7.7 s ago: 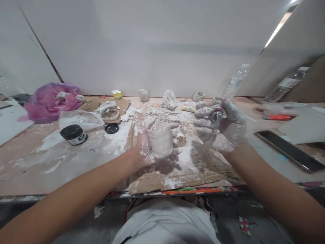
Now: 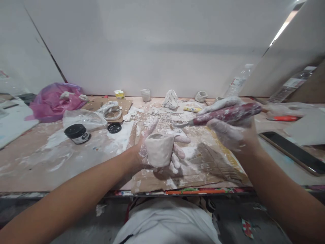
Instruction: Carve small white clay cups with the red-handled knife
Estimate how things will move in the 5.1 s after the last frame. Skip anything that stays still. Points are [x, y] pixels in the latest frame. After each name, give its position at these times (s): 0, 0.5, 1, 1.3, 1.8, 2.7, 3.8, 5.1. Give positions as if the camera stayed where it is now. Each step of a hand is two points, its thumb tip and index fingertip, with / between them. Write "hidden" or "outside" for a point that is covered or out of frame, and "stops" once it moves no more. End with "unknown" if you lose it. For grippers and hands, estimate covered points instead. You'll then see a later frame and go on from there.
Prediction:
small white clay cup: [159, 149] [170, 142] [172, 144] [171, 145] [166, 141] [183, 148] [179, 150] [179, 149]
red-handled carving knife: [222, 115] [214, 115] [212, 115] [206, 119] [218, 119] [202, 133] hidden hidden
left hand: [163, 122]/[184, 143] [175, 138]/[178, 132] [173, 138]/[179, 135] [174, 139]/[180, 135] [164, 131]/[169, 125] [173, 152]/[179, 148] [174, 145]/[174, 140] [164, 153]/[170, 155]
right hand: [204, 125]/[214, 114] [202, 122]/[202, 123] [200, 117]/[202, 114] [196, 126]/[199, 121] [205, 113]/[212, 114] [195, 141]/[203, 141] [193, 151]/[188, 156] [193, 153]/[189, 156]

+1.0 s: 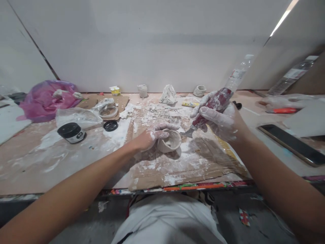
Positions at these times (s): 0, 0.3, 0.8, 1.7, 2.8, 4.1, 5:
small white clay cup: [170, 140] [169, 141] [163, 138] [181, 144] [177, 146] stops
red-handled carving knife: [211, 108] [204, 113] [216, 113] [200, 128] hidden hidden [199, 151]
left hand: [170, 134]/[177, 131] [171, 135]/[178, 130] [161, 127]/[166, 121] [170, 149]/[177, 144] [171, 142]/[172, 136] [161, 150]/[168, 152] [178, 156]/[183, 152]
right hand: [198, 111]/[200, 108] [194, 120]/[197, 115] [203, 107]/[211, 107] [193, 136]/[202, 137] [191, 147]/[187, 151] [191, 149]/[187, 152] [196, 143]/[193, 142]

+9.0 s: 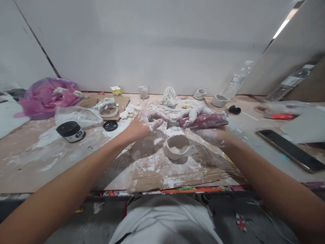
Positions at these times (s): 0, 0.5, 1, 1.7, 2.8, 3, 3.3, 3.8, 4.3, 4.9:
red-handled carving knife: [201, 122] [201, 122] [201, 121] [203, 118] [207, 126] [207, 127] [207, 127] [212, 127] [212, 134] [226, 125]
left hand: [166, 120]/[166, 123] [169, 123]/[165, 127] [168, 122]/[165, 126] [164, 120]/[160, 121] [158, 128]/[163, 124] [162, 128]/[160, 127] [165, 120]/[165, 117] [164, 131]/[168, 127] [166, 138]/[173, 135] [174, 135]/[167, 144]

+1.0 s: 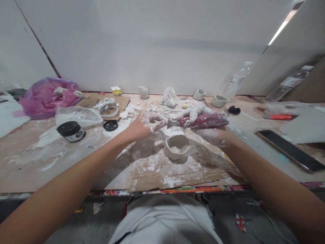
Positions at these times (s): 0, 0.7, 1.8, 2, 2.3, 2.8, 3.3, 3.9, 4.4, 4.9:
red-handled carving knife: [201, 121] [204, 118] [207, 126] [207, 127] [207, 127] [212, 127] [212, 134] [226, 125] [228, 122] [228, 123]
left hand: [168, 122]/[165, 126] [164, 120]/[160, 121] [158, 128]/[163, 124] [162, 128]/[161, 127] [165, 120]/[165, 118] [165, 131]/[168, 127] [166, 138]/[173, 135] [174, 135]/[167, 144] [171, 147]/[166, 142] [175, 148]/[168, 144]
right hand: [188, 132]/[187, 126] [195, 130]/[193, 120] [202, 132]/[195, 129] [204, 133]/[198, 130] [204, 134]/[203, 123] [204, 129]/[205, 126] [200, 145]/[210, 128] [217, 120]/[217, 121] [219, 117]/[219, 120] [217, 117]/[217, 120]

